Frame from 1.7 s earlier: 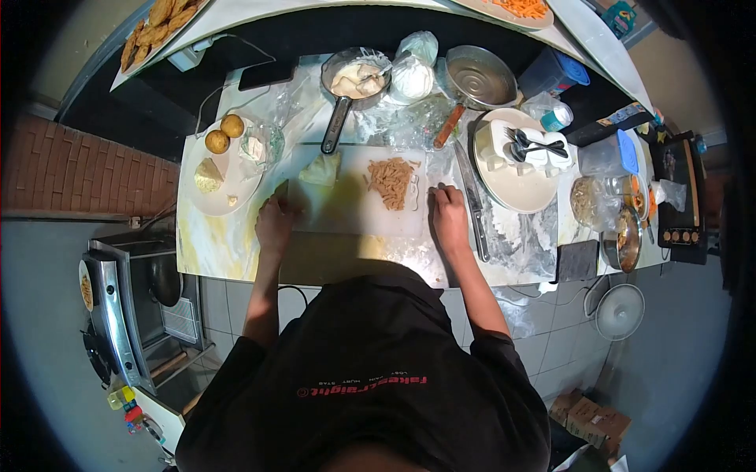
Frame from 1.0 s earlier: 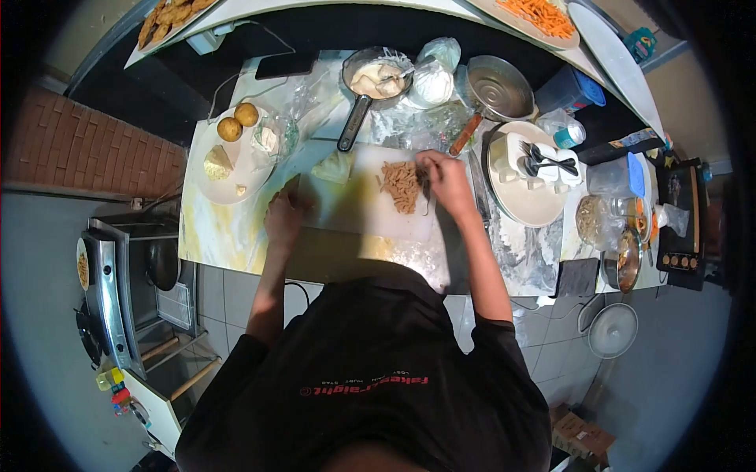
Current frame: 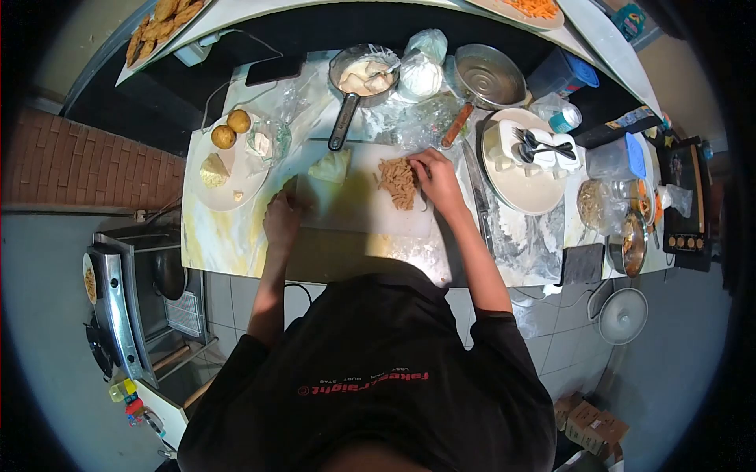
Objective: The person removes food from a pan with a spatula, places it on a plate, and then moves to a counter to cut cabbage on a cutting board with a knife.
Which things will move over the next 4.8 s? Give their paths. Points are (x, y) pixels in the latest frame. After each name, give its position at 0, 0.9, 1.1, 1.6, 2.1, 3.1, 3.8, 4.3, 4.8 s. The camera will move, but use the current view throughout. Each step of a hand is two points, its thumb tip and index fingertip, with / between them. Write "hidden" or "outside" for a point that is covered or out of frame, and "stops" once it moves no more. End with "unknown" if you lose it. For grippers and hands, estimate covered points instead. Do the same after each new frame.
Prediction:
left hand: (305, 203)/(291, 199) (303, 203)/(289, 198) (303, 202)/(291, 198) (302, 204)/(285, 199) (281, 221)/(268, 216) (304, 218)/(289, 211) (290, 215)/(290, 209) (295, 221)/(296, 217) (359, 213)/(358, 206)
right hand: (416, 163)/(412, 157) (449, 197)/(450, 193) (428, 170)/(425, 165) (424, 158)/(421, 150) (418, 146)/(418, 141) (437, 189)/(434, 184) (415, 232)/(414, 220) (347, 222)/(344, 213) (469, 214)/(474, 207)

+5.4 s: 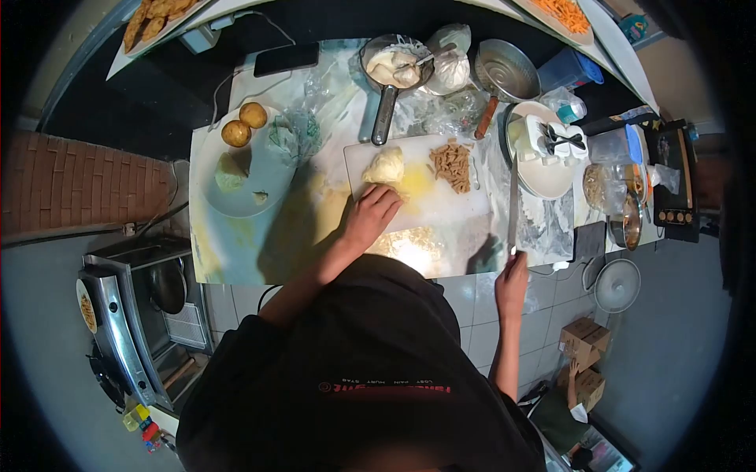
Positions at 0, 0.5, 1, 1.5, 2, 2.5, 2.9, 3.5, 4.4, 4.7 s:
long kitchen knife: (514, 219) (431, 227) (436, 229) (443, 236) (432, 239) (427, 238) (425, 237) (423, 237) stops
small piece of cabbage leaf: hidden (402, 202) (404, 197) (416, 217) (409, 213) (411, 212) (412, 211) (416, 207) (411, 209) (410, 209)
left hand: (398, 204)/(397, 200) (405, 208)/(401, 195) (408, 217)/(409, 207) (412, 220)/(416, 207) (401, 206)/(400, 197) (405, 206)/(401, 198) (405, 207)/(400, 199) (411, 223)/(411, 207) (401, 204)/(401, 197) (407, 216)/(407, 198)
right hand: (511, 257)/(513, 257) (439, 272)/(451, 274) (440, 271)/(450, 274) (447, 280)/(454, 284) (447, 283)/(450, 285) (444, 281)/(445, 283) (441, 280)/(443, 283) (439, 277)/(444, 276) (433, 277)/(437, 278) (432, 275)/(440, 274)

